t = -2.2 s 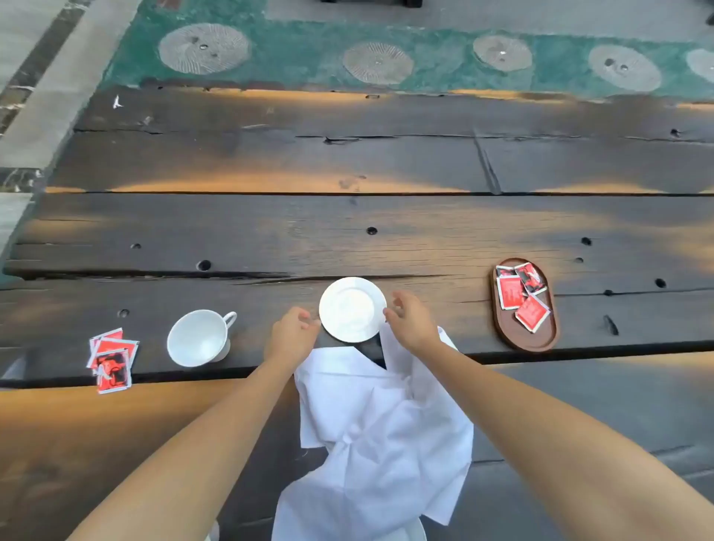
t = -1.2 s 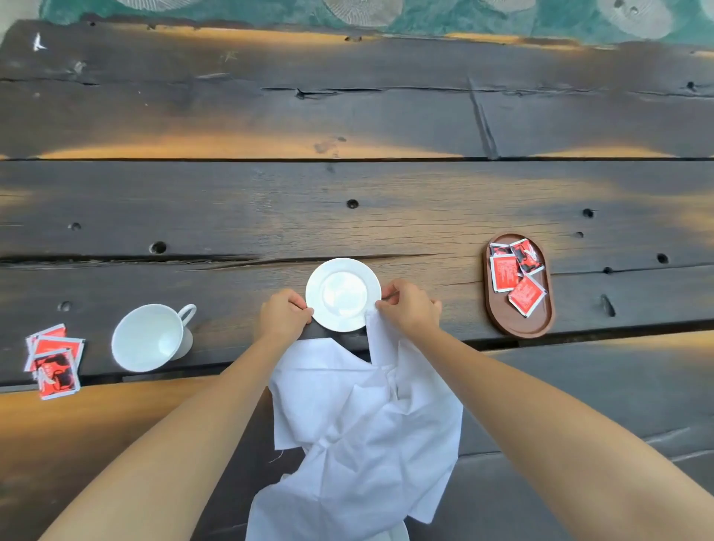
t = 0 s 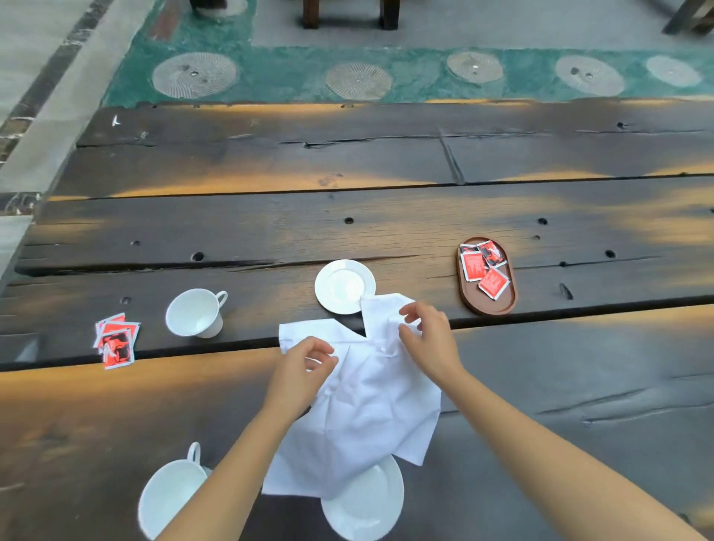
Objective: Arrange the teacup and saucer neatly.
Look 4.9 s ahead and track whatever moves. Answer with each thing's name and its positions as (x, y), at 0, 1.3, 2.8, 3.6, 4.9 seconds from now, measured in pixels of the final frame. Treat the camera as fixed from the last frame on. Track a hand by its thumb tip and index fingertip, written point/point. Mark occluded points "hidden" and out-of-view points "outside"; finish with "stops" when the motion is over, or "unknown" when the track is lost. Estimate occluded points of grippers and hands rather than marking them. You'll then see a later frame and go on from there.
wide white teacup: (176, 499) (176, 499) (176, 499) (180, 496) (188, 480)
larger white saucer: (363, 499) (370, 500) (389, 510) stops
left hand: (333, 358)/(333, 357) (338, 531)/(338, 538) outside (172, 530)/outside (144, 497)/(154, 519)
right hand: (404, 327)/(399, 317) (414, 502)/(416, 503) (379, 540)/(381, 525) (192, 465)/(190, 451) (203, 471)/(221, 473)

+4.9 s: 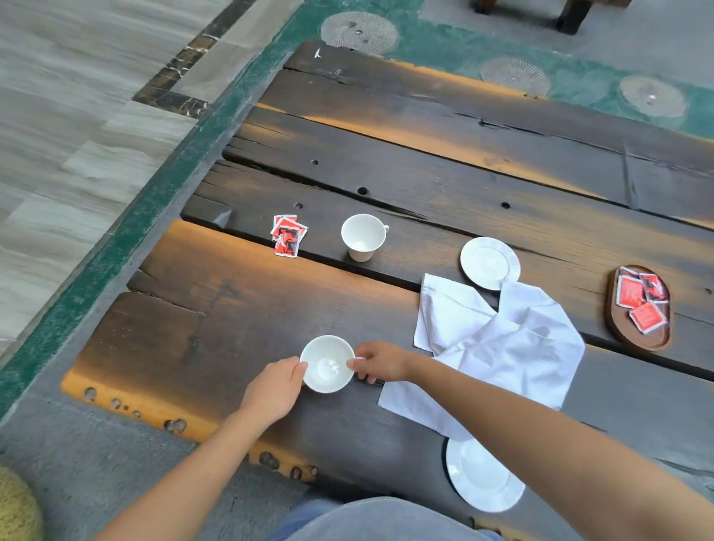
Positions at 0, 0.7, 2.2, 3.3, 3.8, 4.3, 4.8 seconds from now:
wide white teacup: (328, 364) (363, 385) (492, 463) stops
left hand: (301, 359)/(299, 380) (337, 376)/(331, 403) (481, 452)/(473, 473) (475, 363)/(463, 368) (477, 274)/(470, 278) (440, 258)/(434, 266) (366, 247)/(362, 264)
right hand: (346, 361)/(352, 371) (386, 385)/(396, 400) (526, 480)/(560, 492) (547, 365)/(540, 368) (535, 283)/(532, 285) (473, 257)/(472, 258) (391, 230)/(391, 224)

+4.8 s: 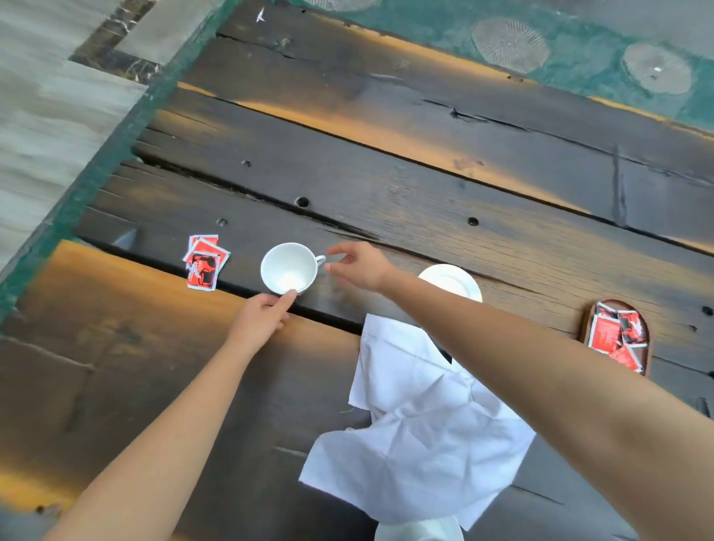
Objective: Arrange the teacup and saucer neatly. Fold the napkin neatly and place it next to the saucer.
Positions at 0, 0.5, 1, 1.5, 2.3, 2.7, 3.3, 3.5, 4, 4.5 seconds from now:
small white teacup: (289, 269) (292, 269) (379, 259) (451, 284) (462, 290) stops
white cloth napkin: (397, 367) (397, 367) (397, 367) (397, 367) (397, 367) (397, 367) (408, 393) (420, 397) (435, 399) (421, 420)
left hand: (291, 287)/(289, 305) (275, 278)/(275, 278) (356, 263)/(358, 266) (428, 286)/(427, 292) (445, 292)/(432, 294) (424, 340)/(425, 345) (403, 432)/(397, 442) (411, 439)/(404, 440) (411, 419)/(419, 412) (437, 431)/(460, 399)
right hand: (322, 266)/(328, 253) (315, 265)/(318, 264) (406, 258)/(408, 266) (478, 286)/(473, 292) (498, 288)/(497, 294) (504, 321)/(498, 328) (462, 416)/(441, 402) (471, 411)/(455, 402) (398, 478)/(417, 447) (441, 426)/(464, 419)

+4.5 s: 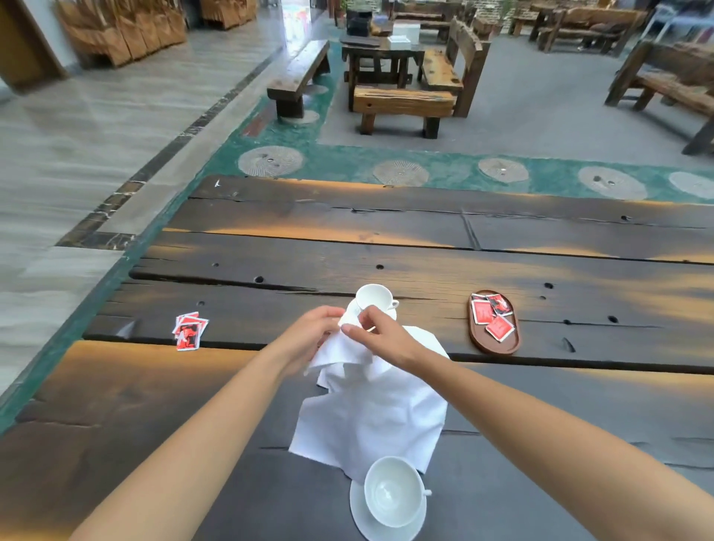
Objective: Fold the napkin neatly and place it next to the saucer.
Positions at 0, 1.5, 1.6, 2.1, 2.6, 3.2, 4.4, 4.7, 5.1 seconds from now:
white cloth napkin: (346, 357) (217, 347) (186, 347) (49, 303) (147, 364) (254, 468) (252, 464) (258, 458) (259, 408)
left hand: (339, 330)/(352, 318) outside/(14, 351) outside outside outside outside (167, 475)/(174, 445) (248, 461)/(249, 405) (255, 400)/(230, 366)
right hand: (342, 331)/(359, 331) (279, 283)/(304, 276) (255, 258)/(269, 267) (180, 172)/(183, 178) (257, 268)/(255, 279) (316, 359)/(316, 366) (268, 345)/(268, 337) (269, 385)/(265, 380) (271, 418)/(272, 387)

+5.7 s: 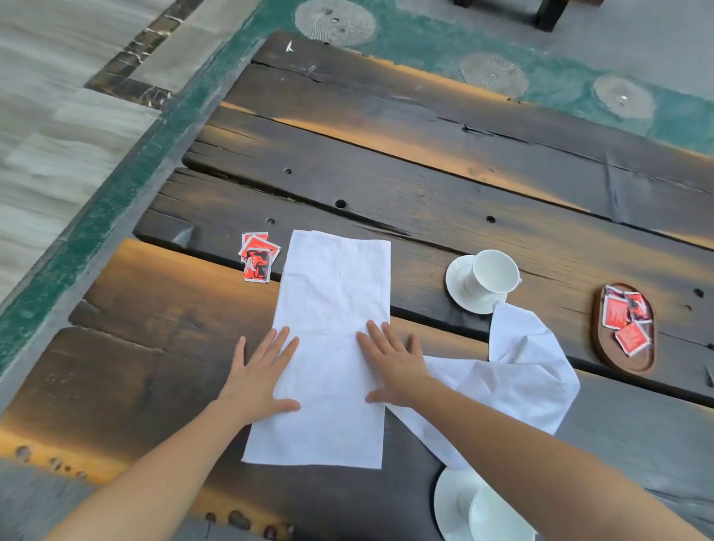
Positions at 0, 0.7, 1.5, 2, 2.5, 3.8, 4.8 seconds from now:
white cloth napkin: (329, 348) (327, 359) (329, 337) (323, 369) (331, 359) (330, 358) (328, 370)
left hand: (303, 399)/(295, 333) (271, 480)/(295, 413) (265, 412)/(263, 426) (267, 352)/(277, 359) (280, 304)/(289, 304) (282, 390)/(295, 324) (275, 416)/(291, 395)
right hand: (367, 393)/(362, 330) (385, 482)/(370, 437) (372, 380)/(383, 385) (382, 357)/(367, 370) (398, 327)/(392, 326) (379, 395)/(377, 324) (386, 410)/(379, 403)

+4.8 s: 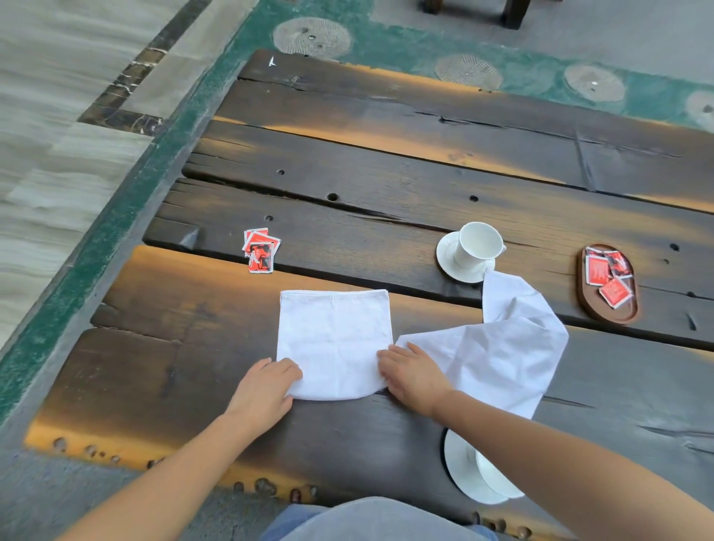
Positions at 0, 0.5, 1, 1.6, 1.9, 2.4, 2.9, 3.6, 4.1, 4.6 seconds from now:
white cloth napkin: (335, 344) (334, 347) (335, 358) (332, 359) (334, 357) (334, 358) (339, 358) (344, 333) (341, 326) (347, 334)
left hand: (290, 389)/(303, 371) (279, 377)/(282, 378) (282, 350)/(281, 362) (281, 347)/(275, 340) (286, 343)/(281, 334) (291, 338)/(289, 337) (321, 387)/(324, 345) (333, 365)/(311, 335) (328, 342)/(318, 312) (325, 324)/(318, 315)
right hand: (392, 375)/(385, 370) (385, 377)/(388, 349) (389, 342)/(402, 343) (386, 344)/(395, 340) (383, 350)/(396, 345) (363, 364)/(351, 343) (364, 368)/(347, 337) (384, 341)/(375, 315) (375, 334)/(370, 327) (358, 315)/(364, 317)

